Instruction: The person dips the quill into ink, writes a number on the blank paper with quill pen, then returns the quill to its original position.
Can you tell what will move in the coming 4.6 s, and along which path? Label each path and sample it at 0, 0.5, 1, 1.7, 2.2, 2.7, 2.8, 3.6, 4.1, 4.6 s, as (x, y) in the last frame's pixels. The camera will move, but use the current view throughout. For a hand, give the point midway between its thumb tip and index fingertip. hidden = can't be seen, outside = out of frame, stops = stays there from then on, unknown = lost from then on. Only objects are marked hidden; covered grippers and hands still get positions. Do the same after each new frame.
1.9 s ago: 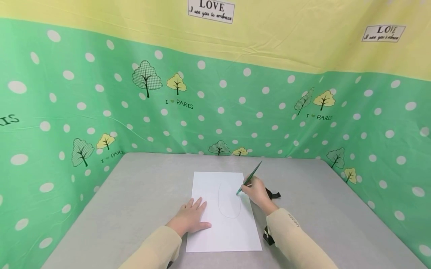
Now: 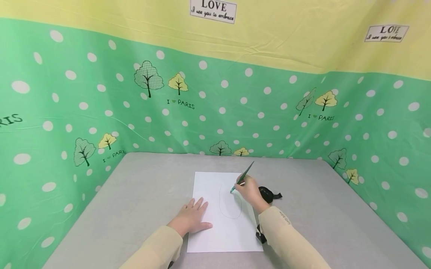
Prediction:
green feather quill pen: (242, 177) (240, 177) (238, 177) (236, 178) (235, 180) (234, 181) (234, 181) (232, 183) (232, 183) (236, 179)
right hand: (234, 186) (232, 185) (230, 186) (228, 186) (227, 188) (226, 190) (225, 190) (223, 192) (223, 192) (226, 188)

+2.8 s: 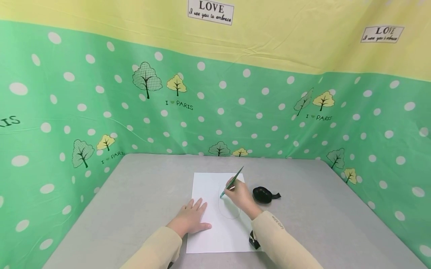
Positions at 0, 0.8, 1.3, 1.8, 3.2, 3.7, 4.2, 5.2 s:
green feather quill pen: (232, 182) (231, 183) (231, 183) (234, 179) (253, 173) (261, 171) (269, 171) (284, 172)
right hand: (224, 190) (222, 192) (222, 192) (225, 189) (242, 180) (250, 180) (258, 179) (272, 179)

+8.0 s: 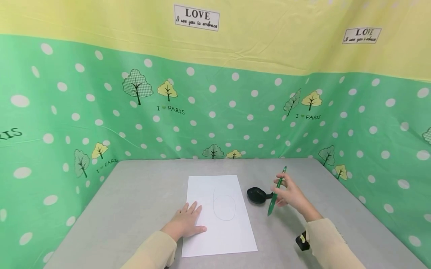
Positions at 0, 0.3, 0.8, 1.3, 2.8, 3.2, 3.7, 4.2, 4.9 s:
green feather quill pen: (277, 192) (277, 194) (277, 200) (276, 205) (276, 214) stops
right hand: (273, 181) (276, 181) (272, 191) (271, 197) (270, 209) (269, 209) (269, 210) (268, 210) (268, 198)

